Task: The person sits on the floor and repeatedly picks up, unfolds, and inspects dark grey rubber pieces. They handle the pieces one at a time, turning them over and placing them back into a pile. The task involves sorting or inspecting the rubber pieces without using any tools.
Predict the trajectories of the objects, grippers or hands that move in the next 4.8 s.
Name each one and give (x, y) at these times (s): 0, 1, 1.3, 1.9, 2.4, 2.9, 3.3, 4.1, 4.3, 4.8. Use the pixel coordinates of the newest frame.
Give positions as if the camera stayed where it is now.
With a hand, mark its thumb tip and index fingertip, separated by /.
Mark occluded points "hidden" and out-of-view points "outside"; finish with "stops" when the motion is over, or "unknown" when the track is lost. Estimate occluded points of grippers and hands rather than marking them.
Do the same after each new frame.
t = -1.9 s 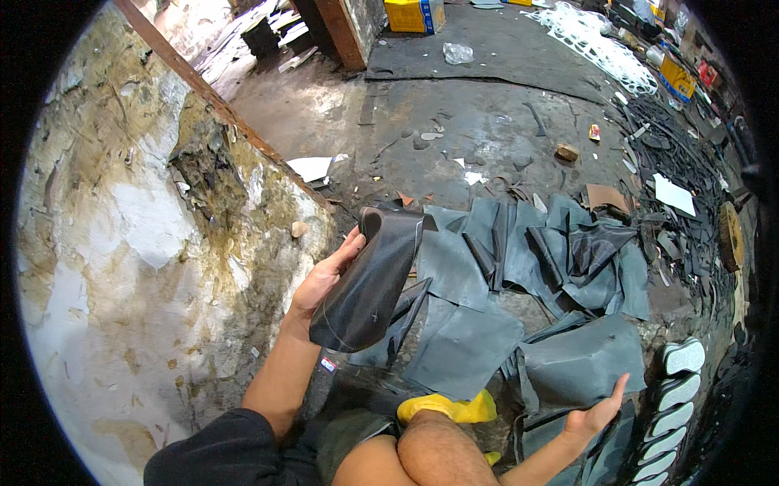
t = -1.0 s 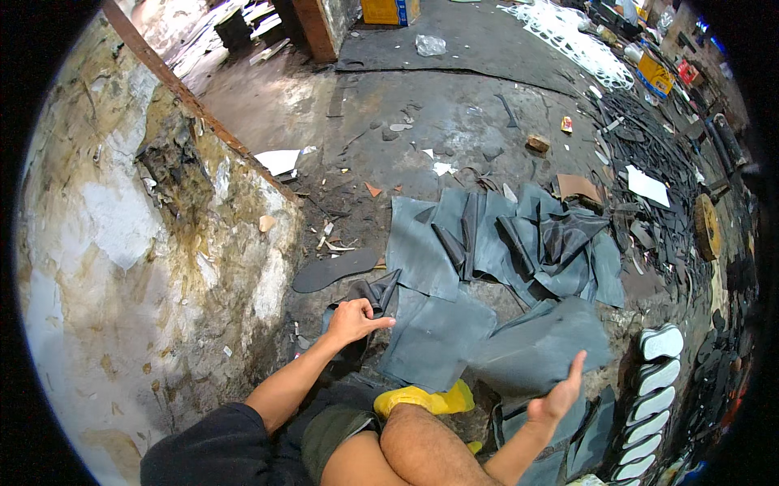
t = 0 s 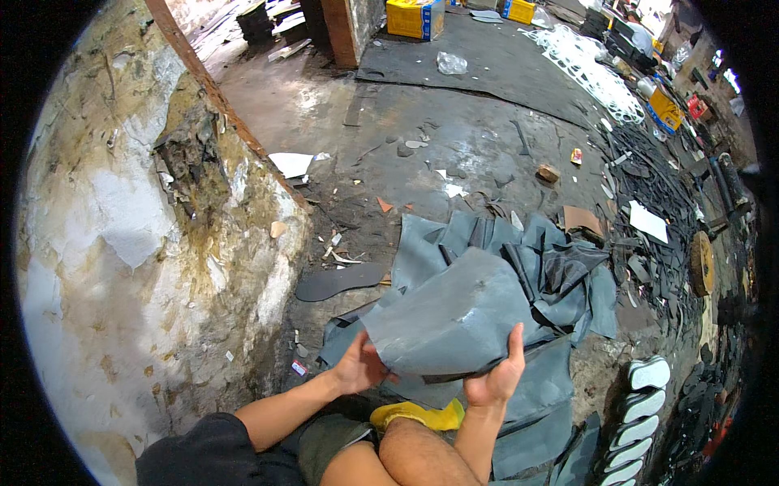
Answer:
flat grey rubber sheet: (448, 318) (352, 238) stops
grey rubber piece with curled edge: (456, 237) (456, 237) (456, 237) (456, 237) (543, 291) (521, 289) (514, 341) (497, 394) (468, 327) (527, 341)
wide grey rubber sheet: (417, 249) (417, 249) (417, 249) (435, 260) stops
left hand: (386, 346)/(406, 339) (345, 268)/(330, 259) (427, 261)/(405, 233) (445, 260)/(434, 236) (409, 241)/(402, 225) (487, 256)/(518, 267) (503, 349)/(535, 338) (493, 395)/(517, 375) (457, 319)/(460, 301) (483, 416)/(521, 371)
right hand: (521, 326)/(494, 308) (522, 368)/(526, 361) (448, 309)/(458, 292) (461, 269)/(474, 255) (558, 284)/(559, 289) (475, 338)/(494, 323) (541, 342)/(557, 331) (532, 351)/(535, 335) (477, 346)/(492, 325) (503, 331)/(485, 306)

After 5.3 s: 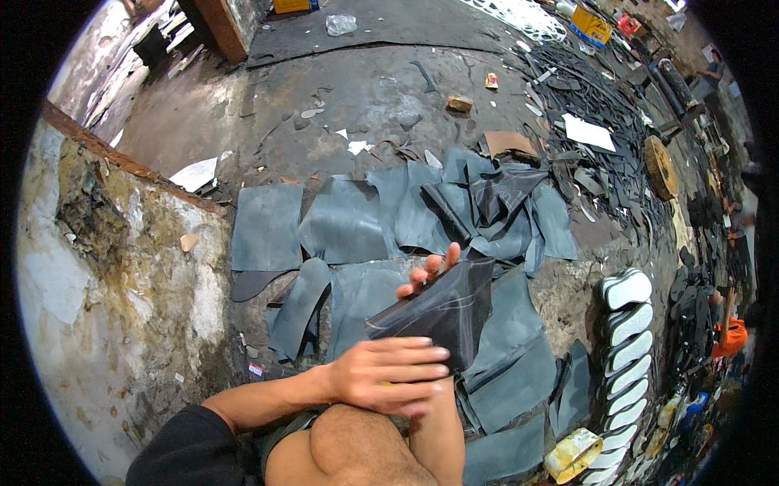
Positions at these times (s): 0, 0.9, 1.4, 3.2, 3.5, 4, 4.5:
grey rubber piece with curled edge: (444, 310) (462, 324) (382, 311) (378, 320) stops
wide grey rubber sheet: (344, 222) (344, 222) (344, 222) (364, 201) (337, 211) (311, 211) (258, 240)
dark grey rubber piece: (387, 204) (387, 204) (387, 204) (387, 204) (387, 204) (431, 213) (538, 244)
left hand: (426, 399)/(440, 384) (426, 393)/(431, 359) (371, 308)/(358, 290) (346, 240)/(338, 229) (327, 218)/(322, 233) (264, 204)/(274, 204) (192, 226)/(222, 213)
right hand: (474, 281)/(452, 246) (493, 277)/(472, 241) (390, 327)/(413, 314) (335, 252)/(361, 222) (352, 248)/(357, 212) (489, 190)/(473, 187) (573, 221)/(554, 206)

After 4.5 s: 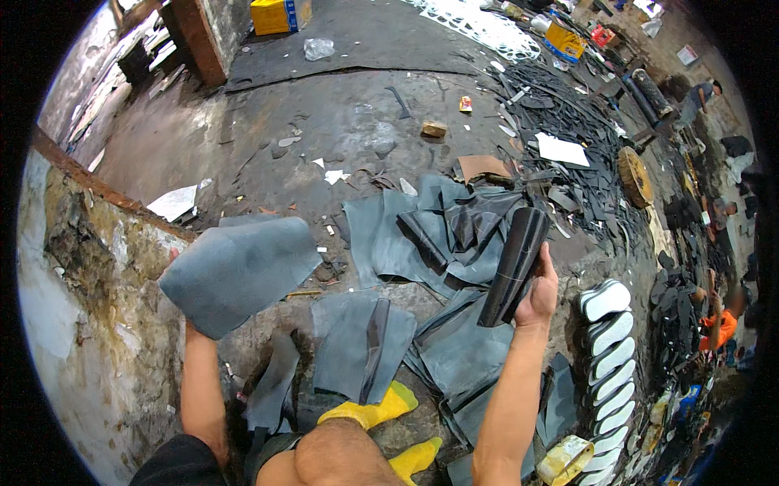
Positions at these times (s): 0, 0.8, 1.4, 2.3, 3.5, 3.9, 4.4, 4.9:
wide grey rubber sheet: (240, 273) (189, 289) (361, 320) (251, 260) stops
dark grey rubber piece: (514, 267) (267, 386) (282, 376) stops
dark triangular rubber piece: (477, 219) (477, 219) (477, 219) (477, 219) (496, 210) (455, 179) (479, 162) (452, 162)
dark folded rubber piece: hidden hidden hidden hidden (505, 243) (501, 245) (520, 259) (520, 259)
left hand: (175, 259)/(203, 245) (117, 282)/(151, 249) (345, 400)/(363, 377) (240, 290)/(223, 296) (480, 250)/(461, 224) (425, 180)/(407, 166) (459, 142)/(465, 133) (421, 96)/(440, 109)
right hand: (546, 245)/(527, 232) (259, 367)/(257, 344) (424, 302)/(375, 276) (463, 324)/(450, 310) (495, 251)/(509, 244) (546, 257)/(553, 253) (595, 243)/(597, 244) (514, 244)/(476, 221)

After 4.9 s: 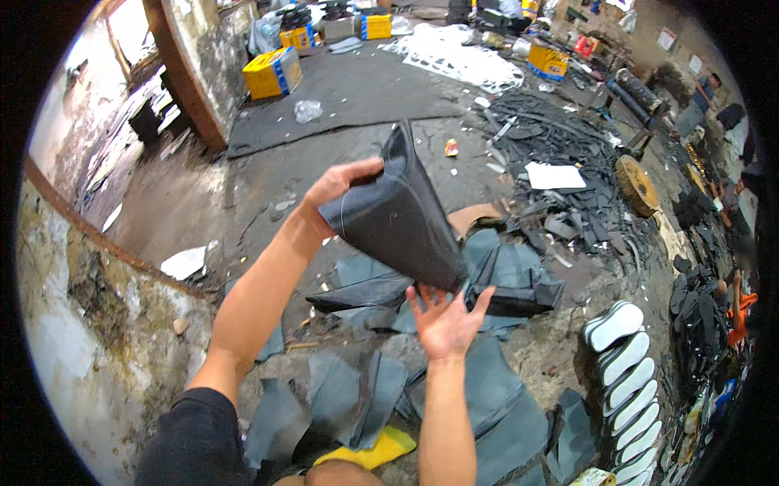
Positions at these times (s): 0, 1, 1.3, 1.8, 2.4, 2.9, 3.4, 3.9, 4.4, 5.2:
dark triangular rubber piece: (399, 219) outside outside outside outside outside outside outside outside hidden
dark curled rubber piece: (359, 294) (359, 294) (359, 294) (359, 294) (365, 276) (376, 282) (386, 301) (352, 359) (422, 397) outside
left hand: (370, 158)/(390, 167) outside/(559, 484) outside outside (360, 269)/(362, 269) (350, 256)/(368, 269) (345, 281)/(379, 280) (375, 305)/(403, 285) (416, 338)/(425, 329) (499, 453)/(505, 446)
right hand: (491, 288)/(451, 269) outside outside outside (481, 414)/(482, 397) (354, 352)/(379, 344) (365, 380)/(370, 382) (405, 446)/(415, 446) (473, 460)/(471, 459) outside

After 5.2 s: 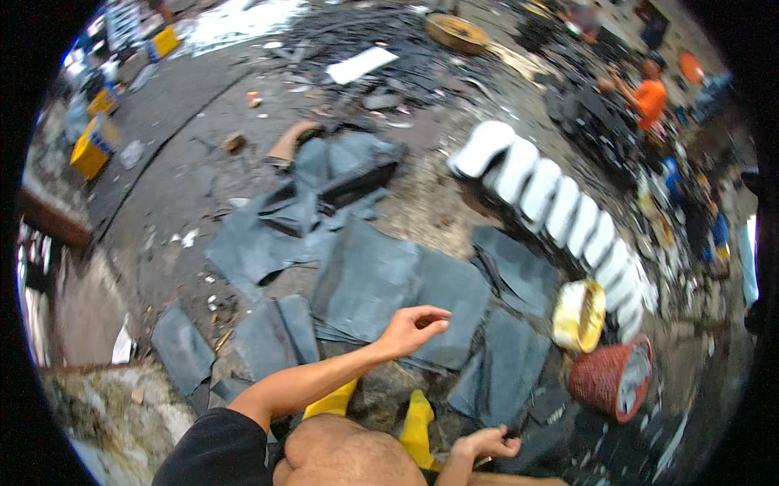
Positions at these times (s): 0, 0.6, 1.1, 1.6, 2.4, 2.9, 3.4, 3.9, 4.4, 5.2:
dark folded rubber piece: (362, 182) (362, 182) (350, 168) (335, 197) (458, 236) (511, 262) (545, 276) (514, 265) stops
dark rubber piece with white outline: hidden hidden (450, 153) (409, 162) (322, 189) (322, 189) (321, 178) (296, 163) (326, 219) (334, 249)
left hand: (442, 323)/(445, 313) (344, 194)/(340, 172) (311, 179)/(310, 172) (295, 170)/(335, 156) (279, 243)/(308, 238) (304, 219)/(298, 207) (311, 192)/(312, 178) (252, 147)/(261, 160) (302, 215)/(332, 205) (318, 224)/(340, 194)
right hand: (504, 425)/(516, 436) (381, 198)/(386, 183) (458, 127)/(450, 127) (296, 261)/(288, 227) (445, 203)/(459, 198) (440, 379)/(437, 366) (589, 273)/(598, 274) (426, 222)/(446, 204) (334, 287)/(322, 264) (332, 364)/(360, 355)

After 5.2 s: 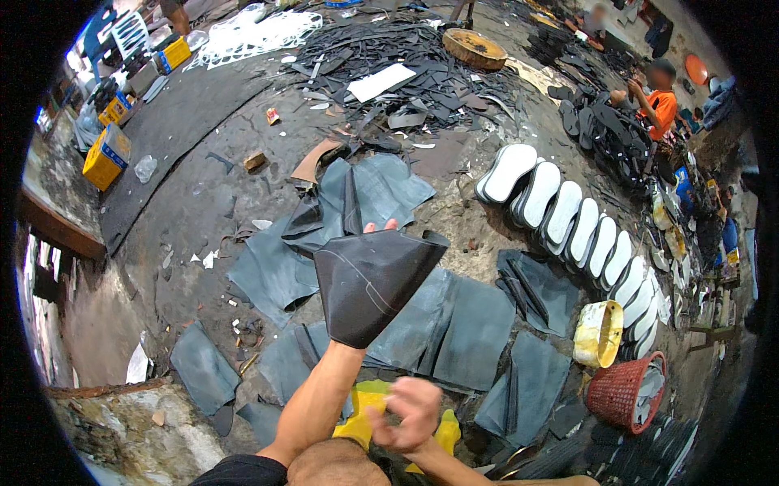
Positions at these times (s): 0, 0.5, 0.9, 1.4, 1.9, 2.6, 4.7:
dark rubber piece with white outline: (371, 282) (361, 295) (399, 310) (445, 288) (459, 268) (519, 279) (532, 282)
left hand: (355, 257)/(376, 226) (335, 263)/(336, 222) (257, 267)/(304, 229) (370, 302)/(358, 245) (382, 298)/(374, 255) (323, 279)/(321, 265) (385, 233)/(362, 217)
right hand: (373, 397)/(403, 389) (433, 315)/(439, 286) (486, 307)/(512, 272) (515, 277)/(536, 244) (506, 246)/(514, 217) (535, 294)/(526, 280) (414, 186)/(424, 185)

